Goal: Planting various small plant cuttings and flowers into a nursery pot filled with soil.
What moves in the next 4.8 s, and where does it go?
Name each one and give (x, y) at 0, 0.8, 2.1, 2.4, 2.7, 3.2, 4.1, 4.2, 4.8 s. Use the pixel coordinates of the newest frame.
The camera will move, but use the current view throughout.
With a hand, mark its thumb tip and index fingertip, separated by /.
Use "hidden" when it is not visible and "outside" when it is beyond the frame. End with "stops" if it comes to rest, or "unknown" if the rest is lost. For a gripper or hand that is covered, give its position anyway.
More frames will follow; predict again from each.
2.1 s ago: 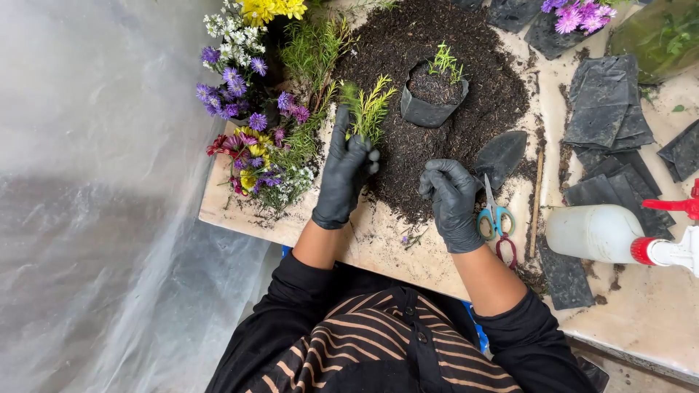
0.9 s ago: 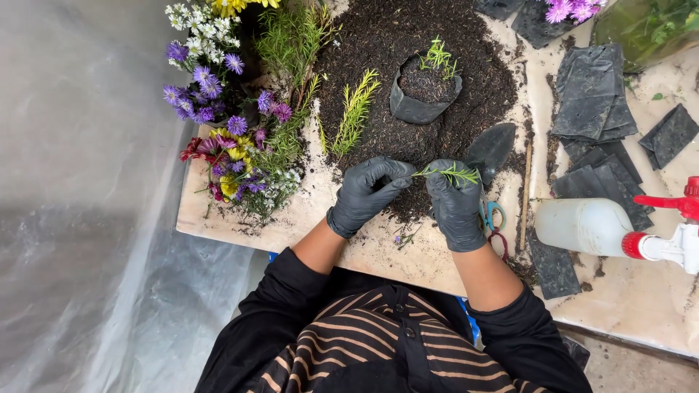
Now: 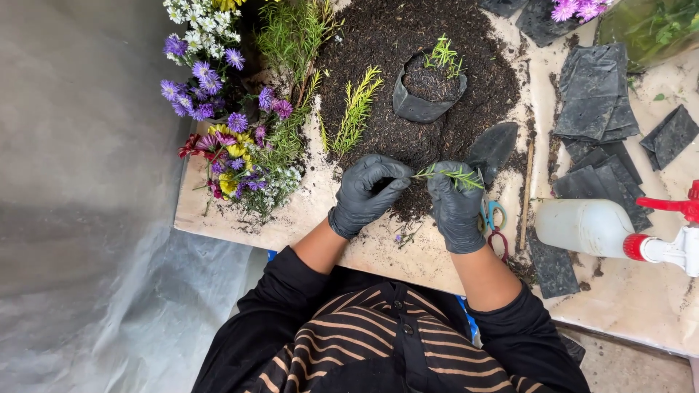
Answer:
green leafy cutting: (451, 175) (450, 174) (454, 175) (455, 173) (454, 173) (487, 142) (491, 24) (491, 24) (483, 27)
left hand: (409, 177)/(407, 173) (408, 171)/(405, 163) (417, 181)/(416, 176) (412, 179)/(412, 176) (410, 177)/(409, 175) (405, 174)/(412, 160) (396, 171)/(405, 164) stops
right hand: (433, 171)/(437, 166) (441, 171)/(440, 166) (440, 174)/(438, 164) (442, 173)/(439, 168) (438, 173)/(438, 171) (472, 139)/(471, 141) (467, 34)/(473, 31) (467, 35)/(472, 30) (462, 40)/(468, 31)

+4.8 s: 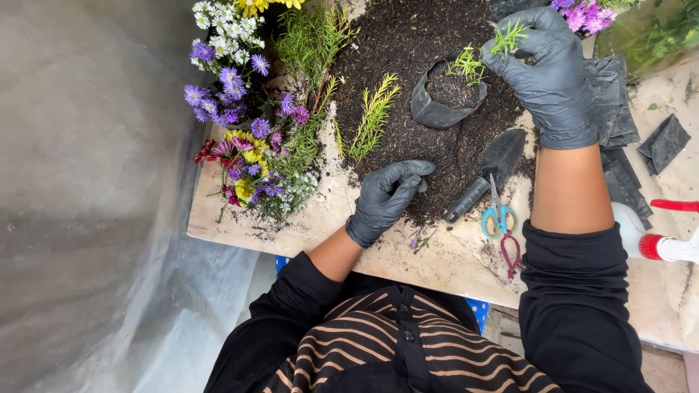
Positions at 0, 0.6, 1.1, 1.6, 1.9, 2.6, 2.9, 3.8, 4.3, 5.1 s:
green leafy cutting: (506, 39) (502, 38) (501, 41) (500, 47) (499, 47) (490, 56) (488, 59) (495, 47) (503, 62) (503, 61)
right hand: (485, 51)/(491, 43) (481, 51)/(486, 42) (482, 54)/(484, 44) (478, 58)/(480, 52) (478, 54)/(478, 50) (475, 66)/(475, 52) (479, 65)/(473, 57) (471, 68)/(469, 56) (481, 67)/(479, 58) (477, 65)/(477, 56)

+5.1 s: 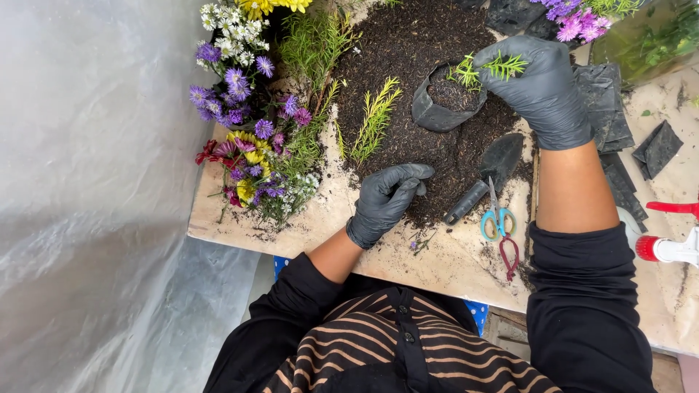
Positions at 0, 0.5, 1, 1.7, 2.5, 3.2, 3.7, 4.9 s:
green leafy cutting: (502, 67) (500, 65) (495, 77) (489, 70) stops
thin-stemmed green cutting: hidden hidden hidden hidden hidden hidden (337, 107) (456, 192)
left hand: (417, 180)/(427, 173) (417, 180)/(428, 174) (416, 180)/(427, 173) (416, 180)/(425, 175) (366, 145)/(362, 126) (354, 159)/(351, 117) (340, 135)/(319, 112) (429, 187)/(437, 183)
right hand: (477, 69)/(477, 61) (475, 69)/(475, 66) (469, 78)/(472, 74) (471, 82)/(469, 70) (480, 171)/(476, 165) (498, 174)/(491, 167) (479, 184)/(474, 174) (430, 189)/(431, 182)

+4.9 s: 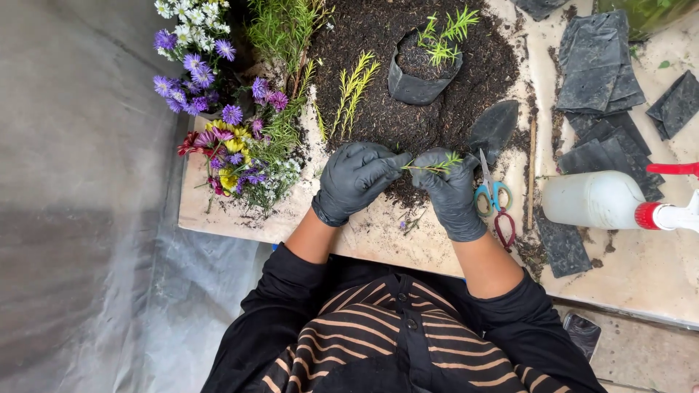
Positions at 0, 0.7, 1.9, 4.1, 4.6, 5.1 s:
thin-stemmed green cutting: (435, 166) (439, 160) (434, 163) hidden (423, 21) (412, 28)
left hand: (398, 161)/(405, 157) (398, 164)/(396, 156) (400, 168)/(395, 155) (379, 163)/(380, 152) (377, 163)/(380, 151) (365, 154)/(368, 146)
right hand: (414, 165)/(416, 159) (424, 161)/(436, 143) (424, 163)/(434, 153) unknown

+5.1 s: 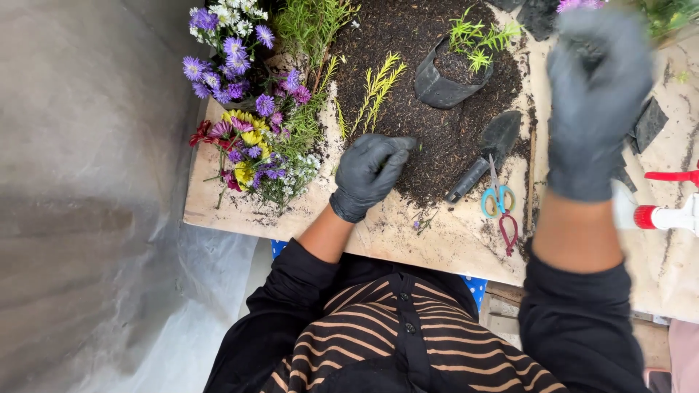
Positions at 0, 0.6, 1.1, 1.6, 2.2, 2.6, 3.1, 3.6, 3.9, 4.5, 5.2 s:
bushy green cutting: hidden (375, 167) (419, 160) (469, 157) (472, 163) (469, 165) (350, 159) stops
small yellow-green cutting: (341, 120) (341, 120) (341, 120) (341, 120) (341, 120) (341, 120) (335, 102) (423, 125) (462, 153) (470, 161) (466, 168)
left hand: (404, 151)/(408, 143) (358, 172)/(362, 142) (397, 170)/(409, 129) (428, 157)/(431, 133) (442, 161)/(446, 142) (402, 133)/(404, 122) (342, 127)/(333, 83) (414, 155)/(431, 128) (444, 201)/(466, 174) (398, 188)/(402, 168) (441, 159)/(442, 156)
right hand: (550, 46)/(545, 50) (409, 226)/(406, 221) (436, 197)/(439, 171) (481, 157)/(480, 151) (471, 162)/(473, 155) (473, 162)/(476, 155) (417, 202)/(412, 179) (438, 177)/(448, 160) (437, 180)/(444, 160) (474, 166)/(470, 155) (458, 170)/(459, 155)

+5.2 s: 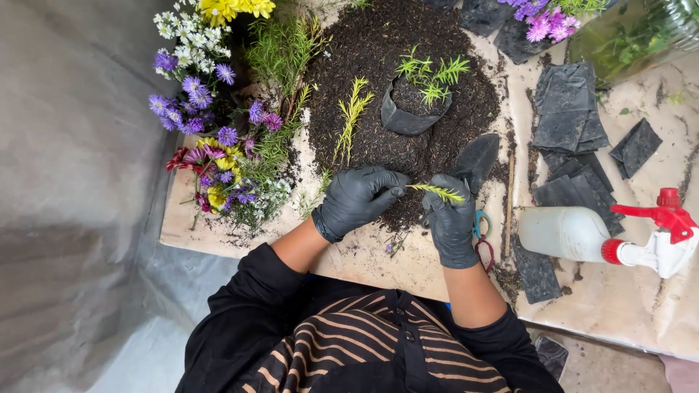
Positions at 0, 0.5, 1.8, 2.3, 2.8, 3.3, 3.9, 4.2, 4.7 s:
small yellow-green cutting: (438, 192) (440, 191) (533, 63) (446, 42) (436, 51) (430, 53) stops
right hand: (434, 192)/(436, 178) (431, 189)/(433, 181) (513, 62)/(519, 54) (444, 44)/(435, 42) (441, 46)/(428, 44) (434, 55)/(421, 50) (439, 66)/(416, 56) (422, 67)/(416, 57) (460, 39)/(442, 15)

